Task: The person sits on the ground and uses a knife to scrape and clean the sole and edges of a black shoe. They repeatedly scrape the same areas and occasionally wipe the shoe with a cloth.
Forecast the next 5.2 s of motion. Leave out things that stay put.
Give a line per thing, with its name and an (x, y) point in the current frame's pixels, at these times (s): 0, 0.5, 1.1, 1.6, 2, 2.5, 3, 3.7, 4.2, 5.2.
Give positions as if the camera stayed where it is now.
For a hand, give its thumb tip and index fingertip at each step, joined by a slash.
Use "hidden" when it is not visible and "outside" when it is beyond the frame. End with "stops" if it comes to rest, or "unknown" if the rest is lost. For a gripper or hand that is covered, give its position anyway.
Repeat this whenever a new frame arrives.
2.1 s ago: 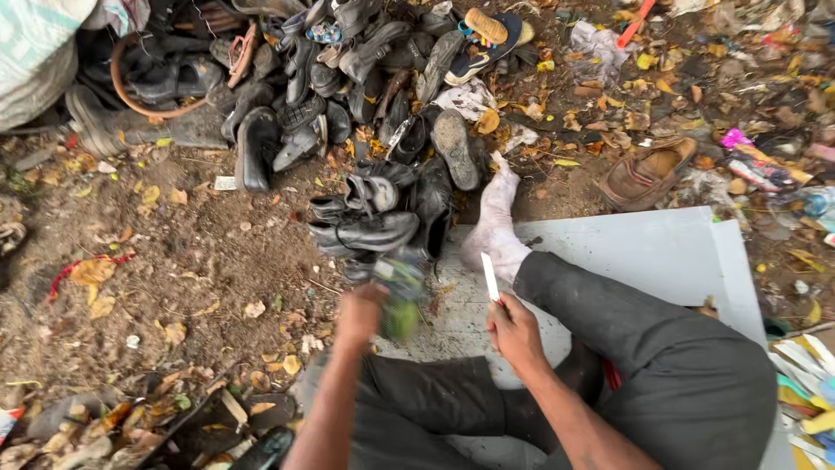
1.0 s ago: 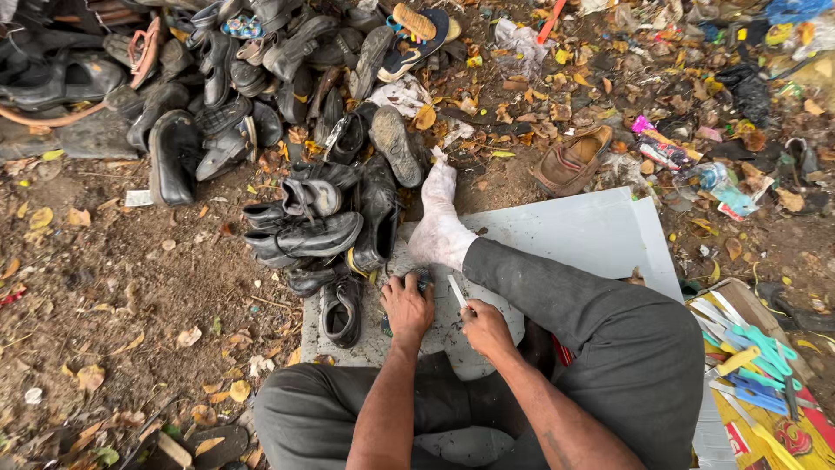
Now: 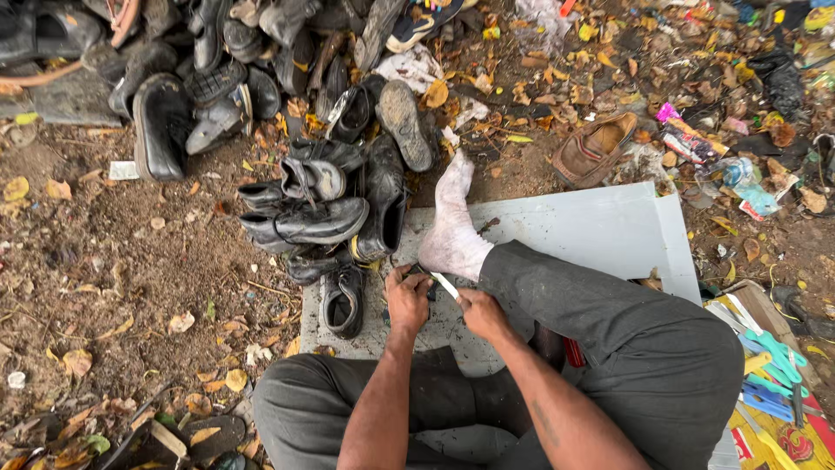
red-handled knife: (451, 290) (450, 293) (449, 304) (448, 301) (444, 315) (426, 286) (427, 293) (422, 295) (435, 293) (469, 287)
small blue and green shoe: (417, 279) (417, 285) (418, 299) (421, 289) (414, 287) (409, 283) (409, 286) (411, 290) (410, 289) (420, 286)
left hand: (429, 281)/(425, 277) (421, 280)/(418, 279) (419, 278)/(416, 276) (413, 274)/(409, 271) (394, 264)/(395, 269) (386, 265)/(390, 277) (381, 267)/(386, 272) (369, 271)/(378, 274) (366, 276)/(377, 276) (417, 306)/(406, 295)
right hand: (458, 295)/(456, 291) (458, 299)/(458, 297) (458, 304)/(458, 306) (453, 310)/(448, 305) (455, 322)/(452, 317) (428, 288)/(426, 274) (426, 293)/(425, 281) (424, 299)/(419, 289) (424, 300)/(419, 292) (478, 302)/(471, 282)

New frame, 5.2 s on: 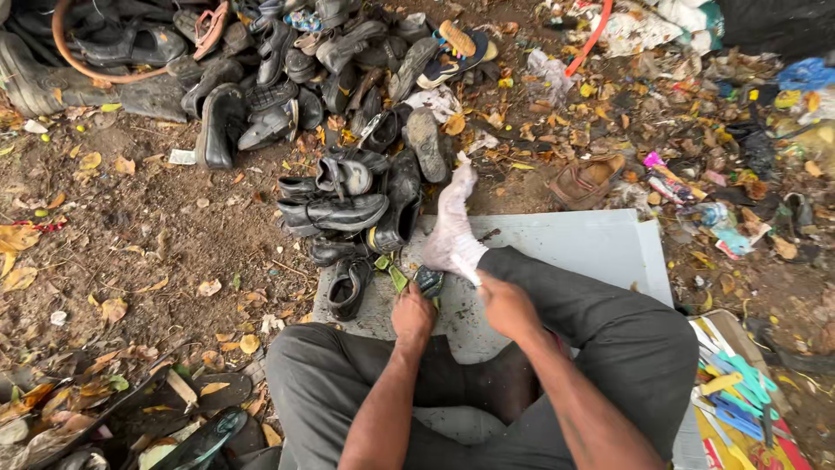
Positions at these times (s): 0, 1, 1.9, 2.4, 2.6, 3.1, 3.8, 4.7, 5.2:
red-handled knife: (472, 275) (468, 299) (442, 312) (447, 294) (423, 285) (419, 287) (437, 296) (449, 317) (467, 297)
green shoe upper piece: (394, 274) (393, 262) (391, 266) (395, 269) (395, 271) (395, 264) (394, 272) (403, 257) (236, 285)
left hand: (422, 301)/(413, 289) (433, 286)/(428, 276) (418, 282)/(415, 278) (402, 280)/(396, 269) (398, 275)/(386, 267) (407, 274)/(400, 268) (394, 274)/(389, 271) (405, 277)/(403, 269) (287, 298)/(277, 290)
right hand: (479, 289)/(474, 272) (478, 313)/(474, 300) (443, 317)/(439, 302) (453, 309)/(450, 296) (431, 294)/(425, 279) (432, 307)/(427, 286) (444, 314)/(438, 295) (456, 328)/(451, 308) (473, 311)/(469, 293)

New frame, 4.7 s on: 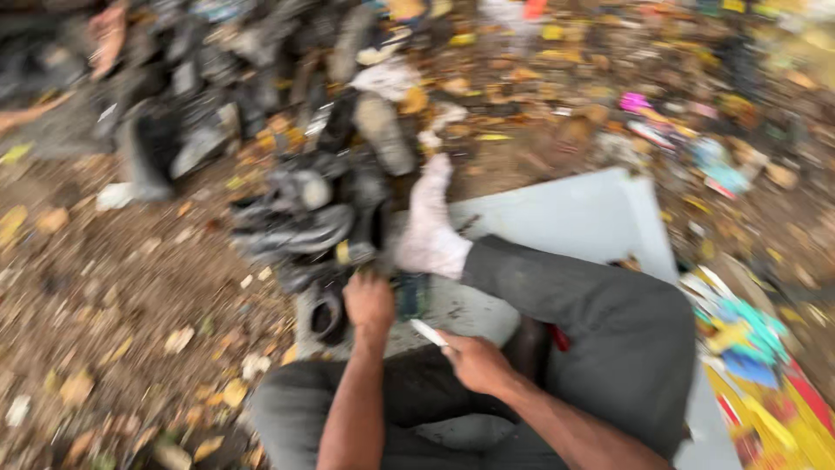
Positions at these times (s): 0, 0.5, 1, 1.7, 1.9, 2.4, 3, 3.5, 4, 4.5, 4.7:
red-handled knife: (433, 337) (449, 308) (441, 294) (794, 351) (665, 304) (486, 316) (423, 312) (417, 318) (417, 324) (418, 331) (424, 315)
small blue and green shoe: (412, 292) (412, 292) (396, 288) hidden hidden hidden hidden hidden hidden hidden hidden
green shoe upper piece: (374, 270) (188, 357) hidden hidden hidden hidden hidden hidden hidden hidden hidden
small black strap shoe: (327, 313) (327, 313) (327, 313) (327, 313) (315, 311) (392, 319) (393, 282) (388, 280) (392, 285) (396, 281) (407, 284)
left hand: (380, 292)/(377, 284) (251, 354)/(239, 347) (392, 296)/(386, 306) (311, 311)/(309, 320) (323, 321)/(312, 331) (376, 354)/(372, 342) (392, 312)/(394, 306) (392, 317)/(396, 305) (395, 309)/(393, 300) (403, 307)/(397, 299) (418, 304)/(414, 298)
right hand: (442, 348)/(433, 326) (458, 323)/(450, 302) (438, 318)/(450, 314) (633, 296)/(604, 277) (630, 295)/(585, 286) (499, 327)/(479, 326) (444, 328)/(444, 320) (435, 339)/(431, 327) (432, 343)/(431, 335) (422, 335)/(423, 350) (429, 329)/(429, 332)

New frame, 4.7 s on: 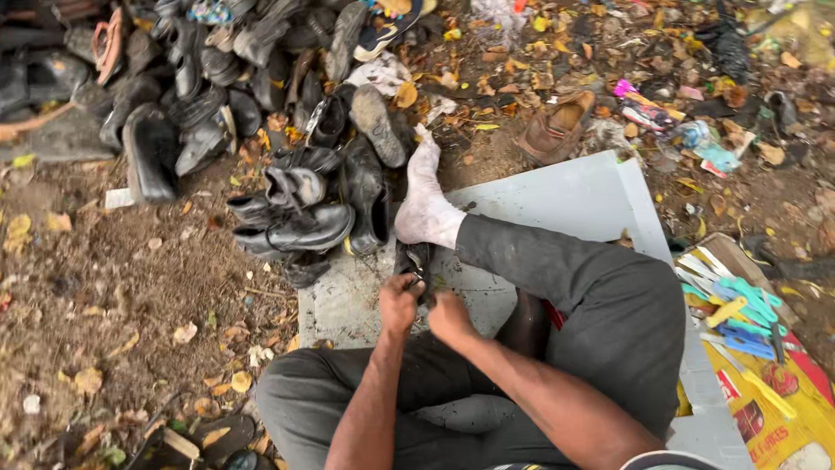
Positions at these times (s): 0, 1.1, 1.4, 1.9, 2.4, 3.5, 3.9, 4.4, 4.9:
red-handled knife: (429, 295) (448, 319) (479, 322) (446, 316) hidden hidden hidden (415, 328) (429, 323)
small black strap shoe: (412, 265) (452, 258) (452, 258) (444, 261) (449, 264) (389, 277) (385, 278) (385, 284) (398, 281)
left hand: (423, 284)/(419, 279) (457, 263)/(457, 264) (447, 293)/(451, 282) (457, 267)/(453, 256) (459, 258)/(456, 253) (402, 257)/(394, 271) (391, 257)/(387, 271) (384, 257)/(386, 268) (415, 269)/(395, 269)
right hand: (434, 308)/(434, 312) (449, 332)/(445, 334) (478, 337)/(472, 342) (447, 311)/(444, 316) (441, 295)/(438, 299) (416, 287)/(416, 278) (416, 308)/(420, 310) (420, 333)/(425, 335) (431, 294)/(434, 294)

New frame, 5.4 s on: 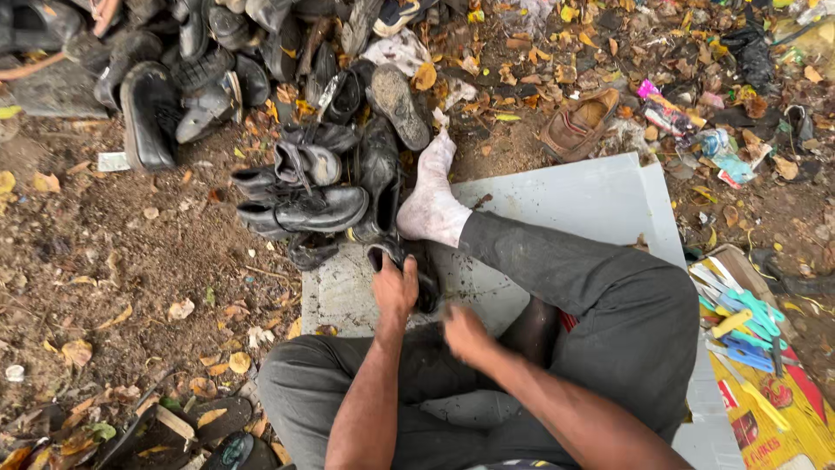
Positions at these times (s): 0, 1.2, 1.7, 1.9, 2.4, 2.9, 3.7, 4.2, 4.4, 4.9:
red-handled knife: (445, 312) (447, 323) (419, 260) (354, 286) (434, 262) (408, 263) (408, 272) (418, 297) (424, 298) (451, 312)
small black strap shoe: (404, 272) (395, 280) (382, 277) (379, 270) (387, 280) (383, 279) (378, 281) (375, 285) (370, 282) (364, 290)
left hand: (410, 257)/(396, 254) (381, 271)/(385, 265) (370, 281)/(362, 276) (379, 282)/(352, 263) (398, 261)/(391, 261) (395, 267)/(393, 268) (394, 269)/(391, 270) (392, 269)/(388, 269) (390, 271)/(387, 268) (350, 266)/(341, 267)
right hand: (444, 320)/(446, 327) (445, 342)/(456, 342) (419, 292)/(427, 278) (417, 280)/(422, 266) (444, 278)/(435, 262) (432, 280)/(418, 260) (429, 291)/(423, 282) (442, 310)/(438, 305) (447, 309)/(436, 302) (468, 324)/(453, 309)

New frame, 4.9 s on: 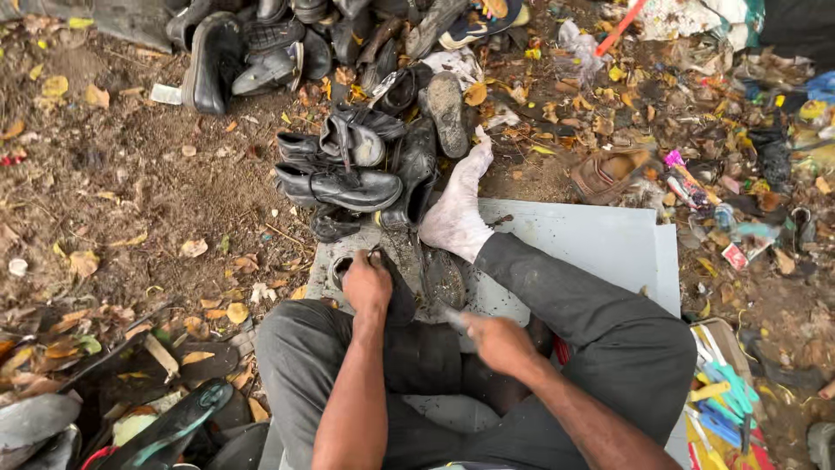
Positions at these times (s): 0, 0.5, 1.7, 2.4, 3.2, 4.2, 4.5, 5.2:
red-handled knife: (459, 320) (477, 282) (474, 270) (490, 263) (467, 309) (439, 299) (422, 280) (426, 297)
large dusty black shoe: (412, 174) (412, 174) (412, 174) (417, 243) stops
left hand: (372, 255)/(362, 254) (300, 309)/(292, 323) (264, 170)/(262, 160) (392, 282)/(390, 276) (411, 271)/(412, 270) (412, 285)/(407, 286) stops
right hand: (473, 334)/(461, 318) (485, 300)/(487, 286) (482, 291)/(483, 274) (496, 286)/(496, 268) (486, 336)/(484, 314) (458, 317)/(453, 305) (433, 294)/(433, 291) (439, 313)/(439, 308)

